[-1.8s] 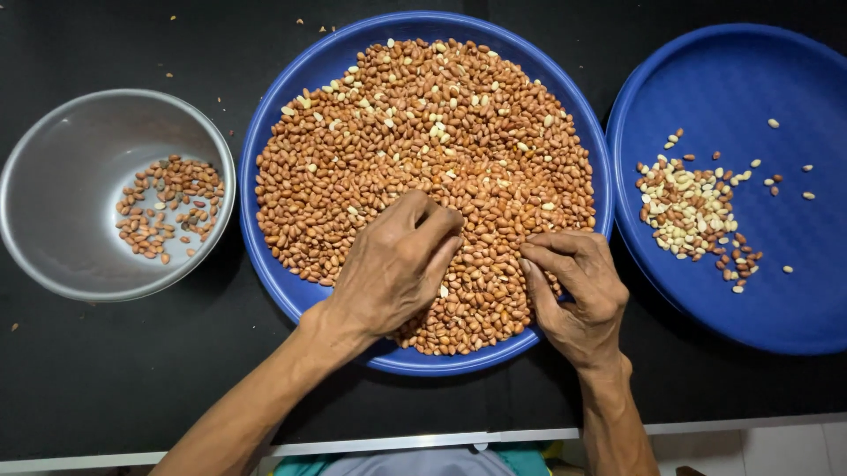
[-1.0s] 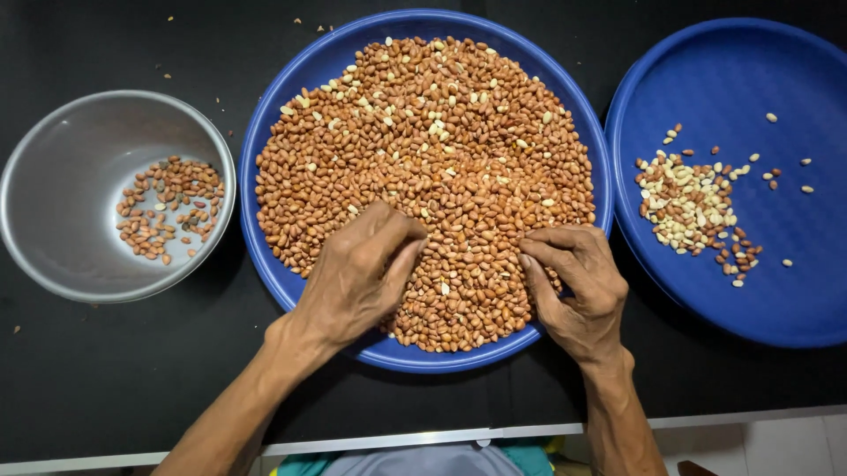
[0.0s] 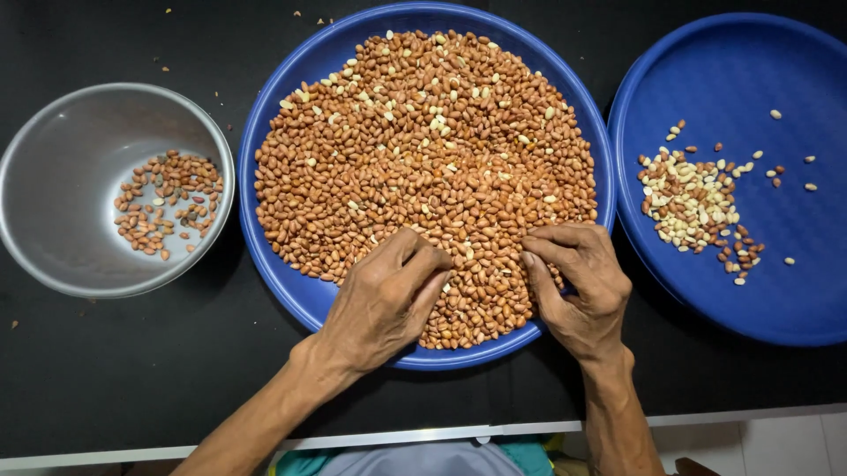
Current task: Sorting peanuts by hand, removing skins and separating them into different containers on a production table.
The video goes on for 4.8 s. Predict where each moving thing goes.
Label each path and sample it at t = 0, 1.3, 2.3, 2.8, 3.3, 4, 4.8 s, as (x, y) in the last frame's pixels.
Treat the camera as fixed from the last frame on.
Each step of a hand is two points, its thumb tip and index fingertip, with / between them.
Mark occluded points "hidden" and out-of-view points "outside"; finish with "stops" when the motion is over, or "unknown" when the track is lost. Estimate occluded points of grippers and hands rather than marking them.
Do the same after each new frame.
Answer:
left hand: (445, 274)/(456, 264) (381, 233)/(399, 222) (410, 244)/(414, 245) (406, 246)/(411, 245) (426, 258)/(427, 255) (460, 264)/(454, 263) (450, 259)/(452, 260)
right hand: (528, 250)/(525, 241) (444, 291)/(448, 271) (482, 265)/(467, 256) (470, 260)/(470, 258) (692, 237)/(692, 237) (517, 279)/(519, 261) (524, 255)/(520, 250)

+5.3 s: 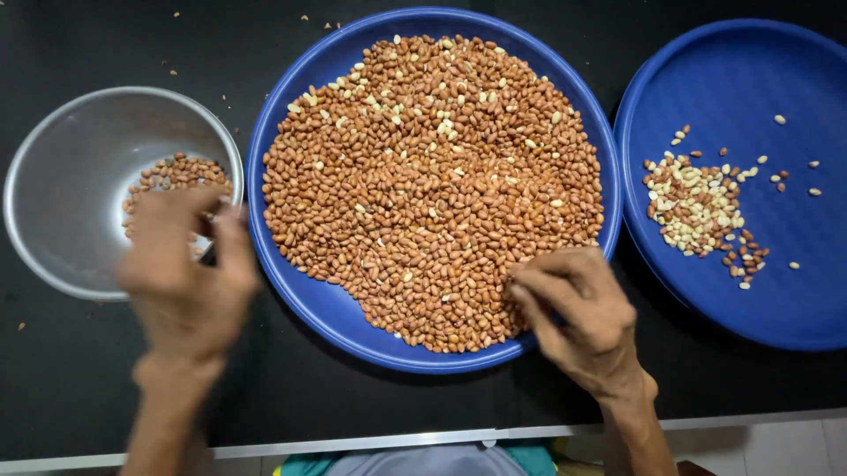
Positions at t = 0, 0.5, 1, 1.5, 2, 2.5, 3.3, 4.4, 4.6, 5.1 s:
pale skinned peanut: (446, 297) (446, 297) (446, 297) (446, 297) (446, 297) (557, 263) (727, 211) (763, 193) stops
left hand: (221, 205)/(222, 198) (384, 263)/(386, 259) (379, 261)/(380, 259) (381, 263)/(380, 259) (382, 266)/(383, 263) (379, 263)/(380, 256) (384, 268)/(393, 261) (412, 270)/(416, 266) (290, 216)/(294, 213) (437, 263)/(436, 260)
right hand: (515, 287)/(516, 271) (453, 321)/(448, 295) (464, 307)/(458, 304) (494, 298)/(466, 296) (700, 223)/(717, 198) (428, 311)/(439, 300) (736, 222)/(742, 216) (571, 244)/(570, 240) stops

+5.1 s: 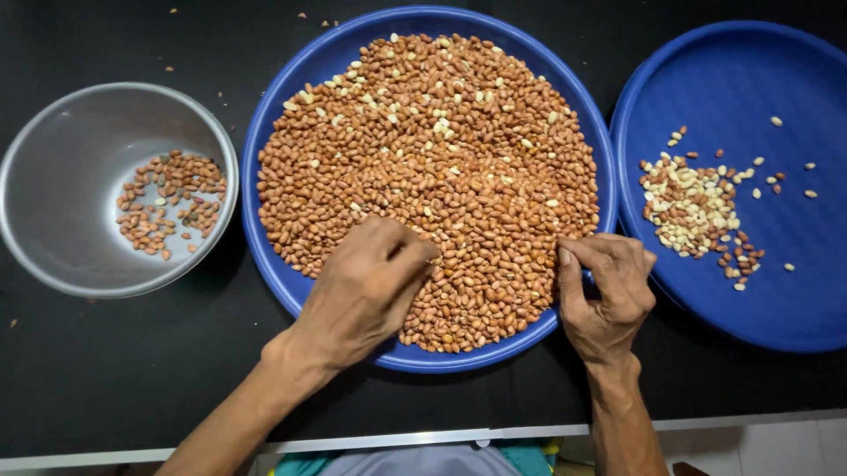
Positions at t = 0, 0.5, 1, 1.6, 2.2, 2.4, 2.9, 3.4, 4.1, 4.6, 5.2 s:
peanut with brown skin: hidden hidden hidden hidden hidden hidden hidden hidden (456, 272) (474, 285) hidden
left hand: (430, 263)/(428, 260) (435, 262)/(429, 259) (171, 183)/(159, 169) (442, 290)/(445, 290) (298, 236)/(316, 225) (164, 180)/(162, 176) (378, 249)/(386, 242) (376, 250)/(381, 246) (383, 249)/(390, 250) (474, 292)/(468, 272) (454, 296)/(450, 285)
right hand: (566, 246)/(563, 243) (568, 246)/(563, 243) (566, 247)/(565, 244) (568, 246)/(564, 243) (567, 245)/(561, 239) (567, 247)/(562, 241) (438, 307)/(429, 289) (426, 285)/(427, 290) (457, 276)/(443, 266) (486, 275)/(481, 262) (499, 270)/(485, 263)

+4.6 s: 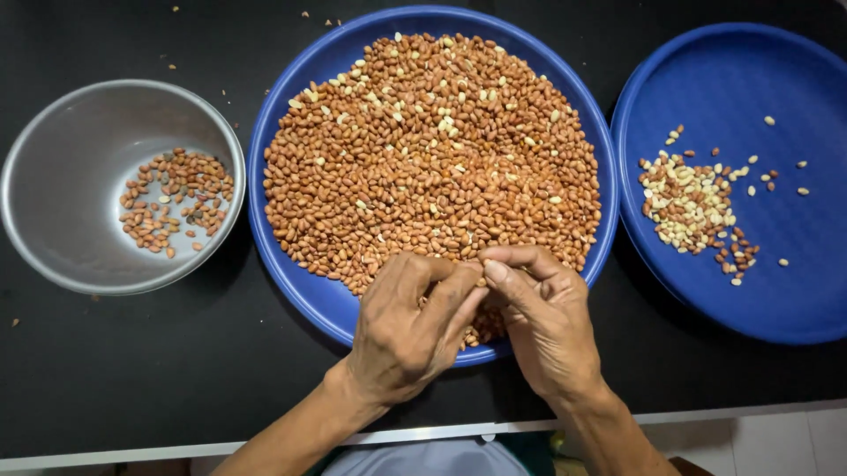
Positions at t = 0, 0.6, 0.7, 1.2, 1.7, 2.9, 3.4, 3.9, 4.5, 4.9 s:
left hand: (483, 287)/(477, 266) (463, 291)/(459, 279) (380, 264)/(386, 262) (298, 229)/(293, 221) (366, 249)/(371, 247) (368, 247)/(371, 245) (431, 270)/(428, 258) (461, 240)/(462, 237) (465, 275)/(462, 263) (379, 234)/(387, 224)
right hand: (492, 271)/(487, 257) (505, 266)/(492, 258) (563, 237)/(563, 240) (609, 231)/(604, 228) (437, 282)/(425, 273) (733, 215)/(740, 215) (570, 244)/(570, 239) (558, 242)/(559, 241) (543, 252)/(540, 245) (543, 251)/(544, 245)

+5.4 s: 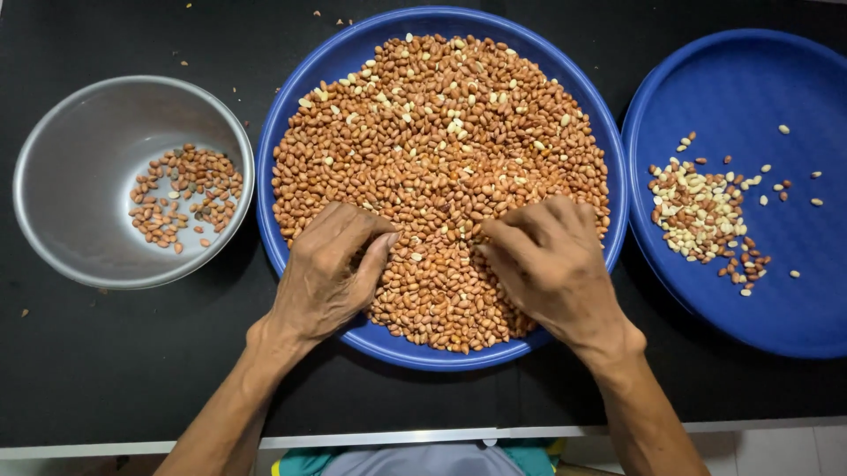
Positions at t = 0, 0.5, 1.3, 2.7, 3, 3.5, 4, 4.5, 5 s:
pale skinned peanut: hidden hidden hidden hidden hidden hidden (431, 258) (490, 256) (550, 253)
left hand: (391, 237)/(398, 237) (389, 233)/(393, 236) (385, 233)/(385, 238) (391, 238)/(391, 240) (437, 282)/(430, 272) (234, 198)/(241, 189) (380, 231)/(380, 229) (372, 226)/(376, 227) (369, 225)/(374, 229)
right hand: (489, 239)/(485, 227) (462, 274)/(455, 272) (454, 276)/(428, 252) (452, 290)/(465, 289) (496, 286)/(499, 283) (733, 212)/(735, 209) (443, 274)/(444, 251) (431, 261)/(422, 257) (533, 261)/(535, 244)

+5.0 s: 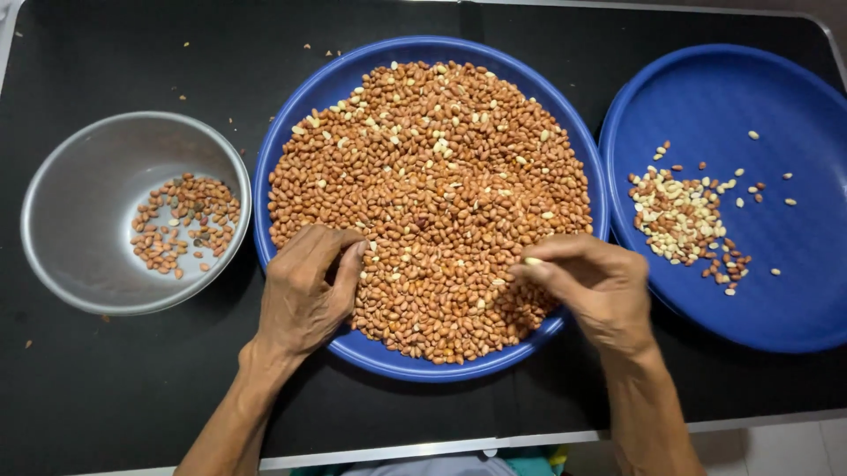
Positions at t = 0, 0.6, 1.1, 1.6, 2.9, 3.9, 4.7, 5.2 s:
left hand: (361, 243)/(365, 246) (360, 244)/(361, 244) (359, 245)/(359, 247) (360, 246)/(361, 247) (361, 247)/(359, 250) (363, 248)/(367, 249) (392, 262)/(390, 257) (436, 253)/(428, 261)
right hand: (519, 270)/(519, 254) (649, 263)/(672, 240) (490, 307)/(477, 289) (473, 303)/(481, 305) (438, 252)/(427, 242) (442, 251)/(430, 241) (721, 214)/(729, 198) (689, 212)/(695, 206)

